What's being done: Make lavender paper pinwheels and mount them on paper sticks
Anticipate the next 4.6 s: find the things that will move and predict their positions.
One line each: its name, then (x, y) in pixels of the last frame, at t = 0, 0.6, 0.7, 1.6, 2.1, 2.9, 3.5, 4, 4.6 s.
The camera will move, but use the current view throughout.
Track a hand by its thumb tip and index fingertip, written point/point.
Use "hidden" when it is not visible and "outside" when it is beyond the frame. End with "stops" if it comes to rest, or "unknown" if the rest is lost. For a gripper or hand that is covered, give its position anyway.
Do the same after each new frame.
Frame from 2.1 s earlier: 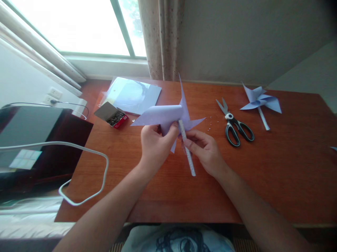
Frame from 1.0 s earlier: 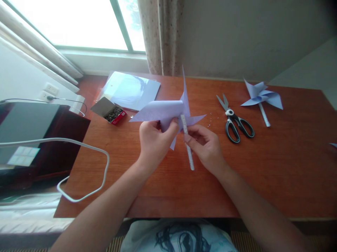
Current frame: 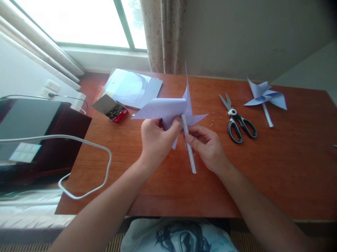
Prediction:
lavender paper pinwheel: (176, 111) (177, 112) (177, 112) (178, 112) (178, 113) (179, 113) (182, 107) (216, 98) (198, 83)
rolled paper stick: (189, 144) (188, 142) (188, 141) (189, 130) (189, 131) (190, 129) (194, 132) (202, 129) (196, 114)
left hand: (179, 119)/(171, 132) (179, 121)/(171, 133) (179, 120)/(172, 133) (180, 121)/(173, 134) (181, 120)/(173, 133) (184, 121)/(180, 127) (188, 123)/(185, 122) (190, 125)/(190, 130) (198, 133)/(196, 136)
right hand: (185, 136)/(183, 136) (183, 138)/(184, 137) (183, 137)/(184, 137) (187, 135)/(183, 137) (187, 135)/(184, 136) (189, 133)/(186, 136) (191, 128)/(190, 128) (205, 119)/(203, 120) (193, 125)/(191, 123)

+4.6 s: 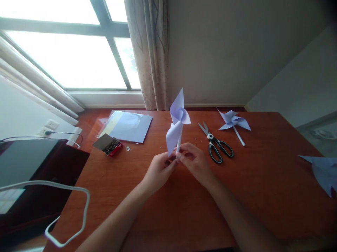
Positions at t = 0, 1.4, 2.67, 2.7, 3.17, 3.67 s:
lavender paper pinwheel: (177, 122) (171, 135) (168, 135) (167, 135) (169, 134) (175, 141)
rolled paper stick: (179, 144) hidden (176, 158) (176, 157) (177, 156) (176, 173)
left hand: (182, 160)/(182, 162) (186, 170)/(184, 147) (175, 163)/(166, 142) (174, 163)/(165, 141) (170, 159)/(162, 139) (167, 169)/(164, 149)
right hand: (177, 154)/(175, 152) (175, 169)/(172, 170) (175, 165)/(173, 168) (175, 165)/(174, 168) (176, 163)/(174, 165) (174, 165)/(175, 172)

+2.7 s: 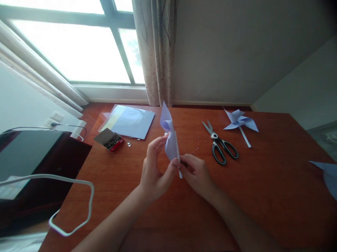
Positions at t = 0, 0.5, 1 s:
lavender paper pinwheel: (170, 132) (171, 132) (178, 138)
rolled paper stick: (178, 155) (178, 154) (177, 172)
left hand: (176, 162)/(167, 139) (172, 158)/(164, 137) (168, 169)/(165, 148)

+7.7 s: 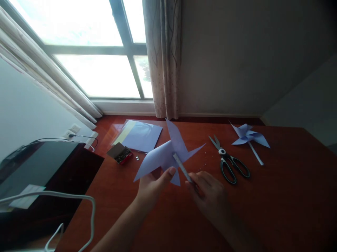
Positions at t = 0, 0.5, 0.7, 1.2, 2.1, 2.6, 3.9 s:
lavender paper pinwheel: (171, 154) (168, 156) (168, 157) (181, 172) (185, 175) (184, 173) (162, 154)
rolled paper stick: (186, 174) (184, 178) (185, 178) hidden hidden (186, 180) (175, 170)
left hand: (172, 167)/(167, 155) (168, 160)/(166, 156) (168, 161)/(166, 156) (176, 181)/(178, 177) (180, 183)/(181, 180) (180, 181)/(181, 179) (165, 167)/(157, 158)
right hand: (189, 182)/(187, 179) (186, 185)/(185, 182) (186, 184)/(186, 182) (184, 184)/(181, 180) (187, 184)/(183, 184) (187, 182)/(183, 182) (178, 178)/(174, 176)

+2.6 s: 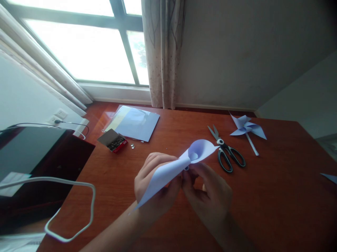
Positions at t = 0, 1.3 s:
lavender paper pinwheel: (184, 162) (160, 142)
rolled paper stick: (186, 169) (173, 159)
left hand: (179, 170)/(181, 169) (163, 156)/(155, 146)
right hand: (187, 171)/(184, 171) (176, 167)/(171, 165)

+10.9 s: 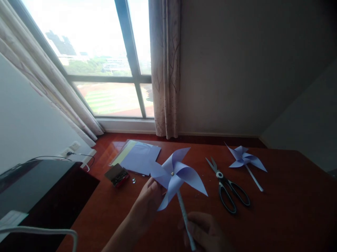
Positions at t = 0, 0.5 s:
lavender paper pinwheel: (173, 174) (166, 180)
rolled paper stick: (184, 213) (178, 219)
left hand: (160, 177)/(167, 175) (167, 181)/(164, 185)
right hand: (186, 219)/(177, 229) (179, 225)/(173, 234)

